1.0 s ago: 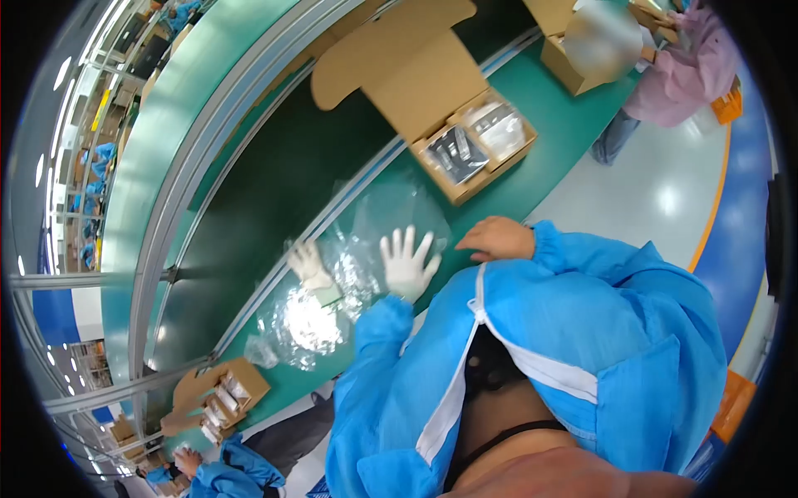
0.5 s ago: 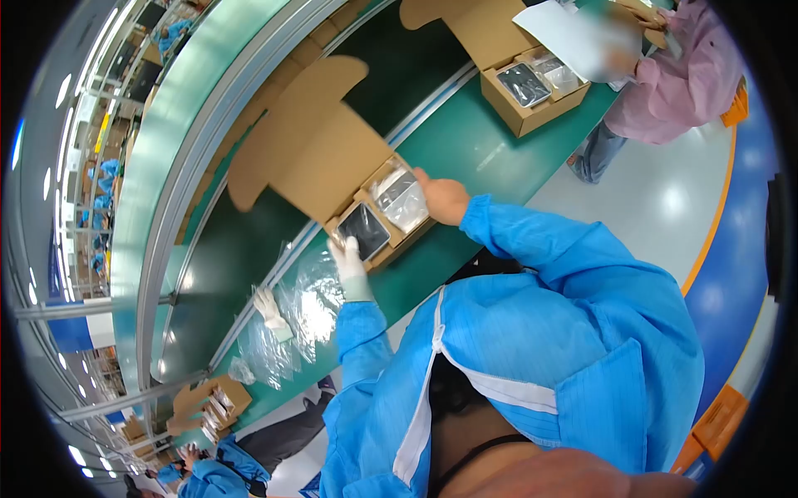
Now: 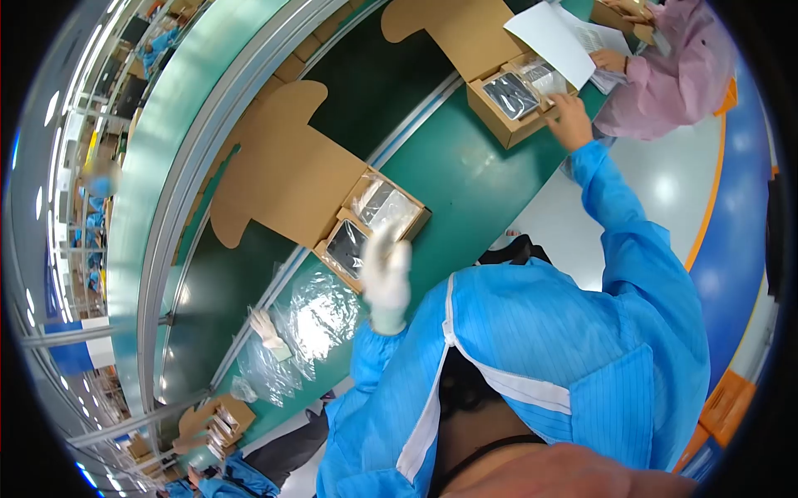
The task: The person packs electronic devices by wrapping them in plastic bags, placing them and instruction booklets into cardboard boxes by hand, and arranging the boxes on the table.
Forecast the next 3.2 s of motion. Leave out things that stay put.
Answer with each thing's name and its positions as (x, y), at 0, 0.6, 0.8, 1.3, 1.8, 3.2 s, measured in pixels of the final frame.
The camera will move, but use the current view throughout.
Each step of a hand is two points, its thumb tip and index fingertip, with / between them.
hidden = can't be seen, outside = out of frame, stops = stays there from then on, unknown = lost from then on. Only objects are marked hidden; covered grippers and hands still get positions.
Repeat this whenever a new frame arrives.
open cardboard box with devices: (355, 214) (355, 214) (355, 214) (353, 219) (293, 306) (232, 407)
open cardboard box with devices: (514, 85) (485, 99) (474, 107) (463, 113) stops
small crumpled clear plastic bag: (243, 390) (243, 390) (243, 390) (243, 390) (243, 390) (246, 447)
left hand: (397, 246)/(386, 222) (489, 155)/(450, 145) (405, 216)/(368, 219) (345, 268)/(340, 258) (308, 362)/(296, 352) (256, 456)/(248, 458)
right hand: (545, 119)/(544, 101) (535, 131)/(532, 128) (525, 135)/(518, 126) (381, 198)/(375, 181) (330, 272)/(324, 263) (242, 408)/(234, 390)

